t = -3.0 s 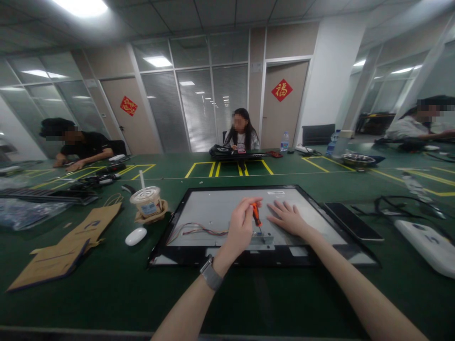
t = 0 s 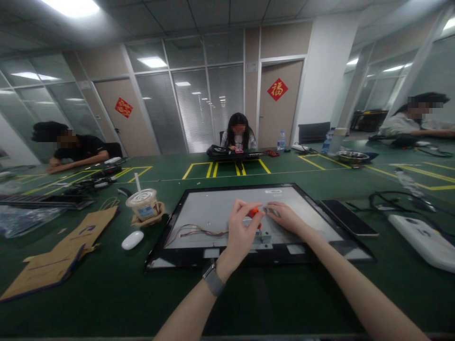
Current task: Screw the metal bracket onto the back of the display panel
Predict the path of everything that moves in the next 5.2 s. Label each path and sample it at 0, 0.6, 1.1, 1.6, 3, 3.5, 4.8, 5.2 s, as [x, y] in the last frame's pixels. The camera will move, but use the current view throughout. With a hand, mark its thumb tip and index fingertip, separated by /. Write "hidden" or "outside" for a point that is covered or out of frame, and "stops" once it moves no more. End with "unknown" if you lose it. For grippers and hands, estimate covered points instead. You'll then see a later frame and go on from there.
left hand: [261, 212]/[263, 205] [258, 208]/[260, 205] [258, 209]/[262, 206] [256, 206]/[261, 204] [251, 204]/[257, 199] [264, 213]/[264, 205] [252, 206]/[260, 199] [254, 206]/[261, 200]

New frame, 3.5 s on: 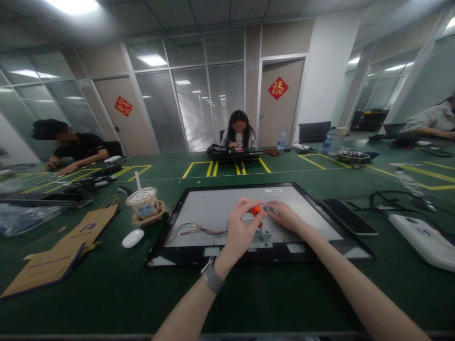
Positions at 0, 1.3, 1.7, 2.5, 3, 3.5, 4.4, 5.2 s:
left hand: [264, 212]/[264, 204] [252, 205]/[260, 198] [255, 205]/[261, 199] [257, 209]/[265, 201] [255, 207]/[262, 201] [253, 207]/[263, 202] [257, 206]/[260, 204] [251, 204]/[261, 204]

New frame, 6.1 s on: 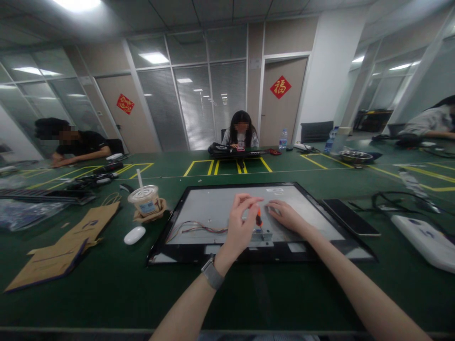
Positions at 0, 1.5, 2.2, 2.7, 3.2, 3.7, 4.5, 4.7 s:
left hand: [256, 205]/[263, 201] [254, 204]/[264, 199] [256, 205]/[264, 200] [255, 205]/[263, 197] [264, 209]/[268, 203] [264, 209]/[268, 204] [256, 205]/[262, 203] [254, 204]/[262, 200]

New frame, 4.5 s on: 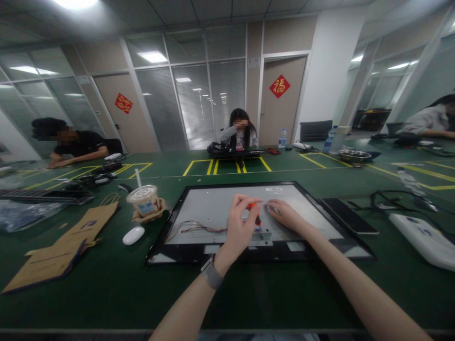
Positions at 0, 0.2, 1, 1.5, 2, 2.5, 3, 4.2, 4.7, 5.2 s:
orange and black screwdriver: [257, 220] [256, 217] [256, 217] [258, 218] [259, 217] [257, 217] [257, 219] [259, 218] [260, 217] [239, 210]
left hand: [255, 205]/[262, 202] [253, 203]/[262, 199] [254, 203]/[260, 196] [257, 206]/[264, 200] [258, 207]/[263, 198] [258, 207]/[262, 199] [257, 208]/[261, 199] [257, 207]/[261, 195] [260, 211]/[265, 195] [244, 198]/[240, 190]

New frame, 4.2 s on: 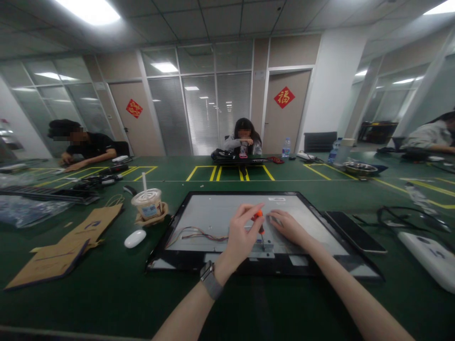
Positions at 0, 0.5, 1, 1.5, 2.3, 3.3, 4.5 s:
orange and black screwdriver: [261, 227] [262, 227] [242, 219] [245, 216] [242, 223] stops
left hand: [259, 216]/[264, 204] [262, 221]/[268, 204] [247, 207]/[243, 198] [251, 212]/[250, 204] [242, 202]/[246, 207] [242, 202]/[245, 204] [246, 206]/[242, 207]

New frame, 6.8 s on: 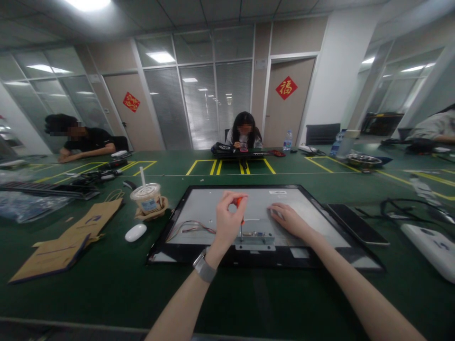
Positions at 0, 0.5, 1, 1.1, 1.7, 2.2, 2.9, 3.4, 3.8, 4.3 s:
left hand: [244, 199]/[247, 199] [235, 194]/[242, 197] [244, 198]/[244, 201] [245, 198]/[244, 200] [246, 199]/[250, 196] [248, 199]/[254, 200] [235, 200]/[244, 196] [237, 200]/[243, 195] [238, 202]/[245, 196] [241, 204]/[245, 197]

